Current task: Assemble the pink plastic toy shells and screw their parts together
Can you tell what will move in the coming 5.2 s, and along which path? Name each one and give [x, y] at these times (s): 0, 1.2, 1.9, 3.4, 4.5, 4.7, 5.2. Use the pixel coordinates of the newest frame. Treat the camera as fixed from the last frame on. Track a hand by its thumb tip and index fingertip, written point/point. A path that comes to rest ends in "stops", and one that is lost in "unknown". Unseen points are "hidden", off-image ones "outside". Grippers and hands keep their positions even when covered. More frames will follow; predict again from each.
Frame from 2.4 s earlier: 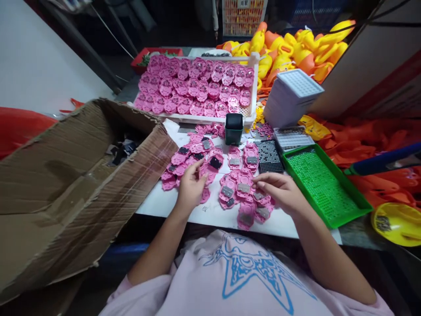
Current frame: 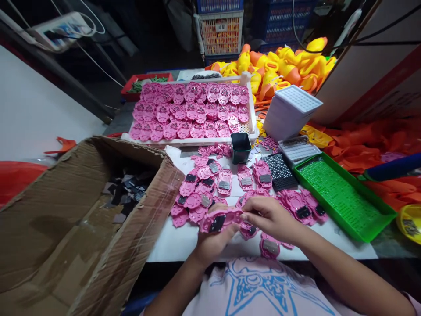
pink toy shell with black insert: [220, 220] [197, 208] [216, 203] [251, 214] [270, 219] [267, 222] [264, 225]
left hand: [238, 224]/[236, 215] [187, 204]/[191, 190] [212, 205]/[211, 185] [247, 200]/[250, 194] [267, 216]/[265, 207] [265, 213]/[266, 210] [260, 217]/[263, 214]
right hand: [242, 216]/[244, 220] [216, 159]/[217, 151] [236, 205]/[236, 199] [273, 207]/[263, 195] [273, 206]/[271, 205] [272, 211]/[270, 210] [273, 224]/[273, 218]

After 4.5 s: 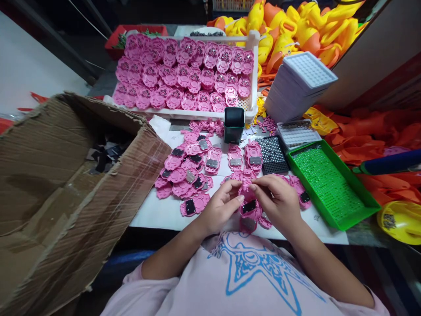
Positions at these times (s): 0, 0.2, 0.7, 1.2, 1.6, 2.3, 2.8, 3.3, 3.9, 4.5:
pink toy shell with black insert: [248, 199] [244, 201] [241, 204] [233, 201] [218, 199] [233, 157] [234, 161] stops
pink toy shell with black insert: [194, 205] [194, 205] [194, 205] [194, 205] [194, 205] [194, 205] [194, 205] [194, 205] [193, 217] [220, 210]
left hand: [244, 195]/[245, 187] [242, 192]/[245, 190] [236, 196]/[242, 194] [236, 195]/[236, 192] [221, 180]/[220, 181] [235, 142]/[230, 145] [216, 172]/[216, 169] [199, 216]/[198, 203] [196, 226]/[198, 223] [227, 215]/[225, 194]
right hand: [253, 186]/[251, 185] [251, 192]/[247, 190] [249, 203]/[248, 198] [242, 207]/[238, 196] [256, 204]/[252, 197] [279, 171]/[276, 161] [265, 131]/[265, 133] [267, 129]/[268, 130] [235, 195]/[235, 199] [243, 197]/[237, 195]

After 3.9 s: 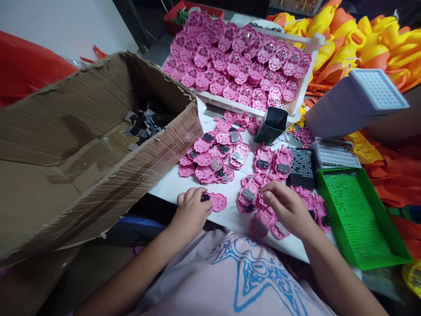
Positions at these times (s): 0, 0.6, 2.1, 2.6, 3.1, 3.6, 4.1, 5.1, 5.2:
pink toy shell with black insert: [213, 202] [265, 204] [224, 189] [207, 173] [221, 178] [276, 206] [275, 206] [294, 213] [299, 216]
left hand: [208, 211]/[211, 209] [249, 211]/[255, 190] [239, 210]/[230, 183] [228, 197]/[218, 178] [238, 188]/[230, 169] [258, 189]/[261, 186] [264, 195]/[268, 197] [262, 207]/[263, 206] [257, 208]/[257, 209]
right hand: [264, 194]/[260, 198] [273, 199]/[267, 195] [239, 134]/[242, 140] [242, 124]/[243, 125] [244, 166]/[244, 159] [275, 206]/[270, 198] [269, 207]/[266, 201] [264, 229]/[269, 208] [268, 235]/[270, 210]

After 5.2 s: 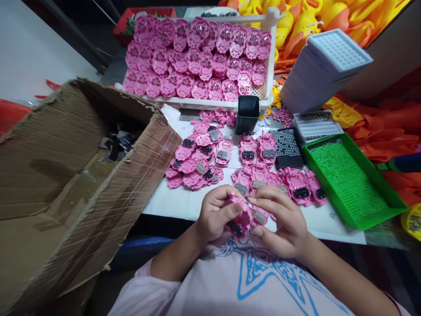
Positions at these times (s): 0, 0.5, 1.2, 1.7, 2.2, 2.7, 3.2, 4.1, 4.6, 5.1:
pink toy shell with black insert: [239, 216] [241, 226] [246, 239] [245, 244] [233, 208] [242, 193] [260, 174] [259, 185] stops
pink toy shell with gray insert: [223, 152] [223, 152] [223, 152] [223, 152] [223, 152] [223, 152] [223, 152] [224, 154] [216, 154] [240, 173]
left hand: [239, 205]/[242, 204] [242, 205]/[244, 208] [252, 229]/[248, 227] [252, 225]/[254, 236] [228, 182]/[235, 181] [226, 173]/[224, 159] [232, 169]/[228, 156] [226, 165]/[218, 150] [218, 170]/[208, 156] [237, 182]/[231, 160]
right hand: [255, 228]/[250, 204] [256, 233]/[250, 218] [256, 258]/[252, 239] [251, 263]/[252, 251] [241, 244]/[244, 222] [246, 205]/[240, 193] [262, 187]/[255, 175] [285, 119]/[282, 123] [278, 119]/[276, 121] [265, 160]/[266, 158]

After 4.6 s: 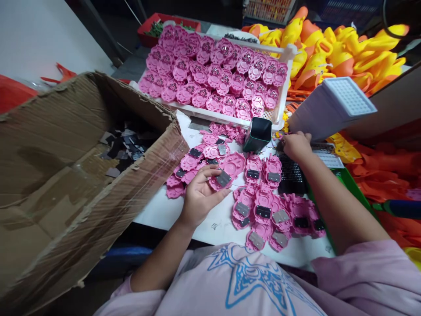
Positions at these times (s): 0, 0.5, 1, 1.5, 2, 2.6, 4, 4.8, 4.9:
pink toy shell with gray insert: [227, 172] [250, 197] [264, 222] [261, 228] [253, 234] [235, 220] [238, 223] [260, 236] [261, 235]
left hand: [229, 190]/[220, 174] [248, 207]/[242, 182] [261, 234]/[261, 220] [254, 239]/[258, 231] [255, 244]/[251, 223] [237, 235]/[233, 213] [248, 226]/[244, 204] [253, 220]/[262, 224] [254, 220]/[264, 223]
right hand: [286, 143]/[283, 144] [282, 192]/[283, 190] [281, 203]/[285, 205] [277, 217]/[271, 219] [248, 217]/[245, 212] [229, 143]/[226, 140] [252, 211]/[243, 208] [269, 231]/[263, 225] [270, 232]/[264, 226]

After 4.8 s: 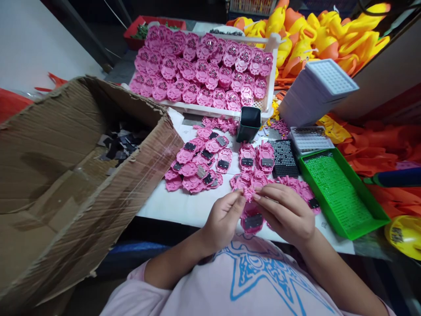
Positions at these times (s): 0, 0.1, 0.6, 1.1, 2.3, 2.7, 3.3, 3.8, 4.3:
pink toy shell with gray insert: [251, 211] [251, 210] [249, 214] [246, 210] [252, 232] [253, 241] [254, 252] [253, 250] [246, 237]
left hand: [244, 197]/[254, 202] [245, 196]/[256, 200] [245, 198]/[253, 207] [252, 202]/[257, 201] [255, 220]/[257, 222] [259, 219]/[261, 226] [262, 234]/[261, 244] [258, 232]/[258, 241] [251, 212]/[251, 221]
right hand: [260, 206]/[251, 198] [261, 207]/[253, 199] [257, 211]/[253, 201] [257, 209]/[253, 204] [264, 245]/[263, 227] [264, 248]/[261, 231] [280, 275]/[263, 252] [296, 279]/[278, 270] [270, 259]/[260, 239]

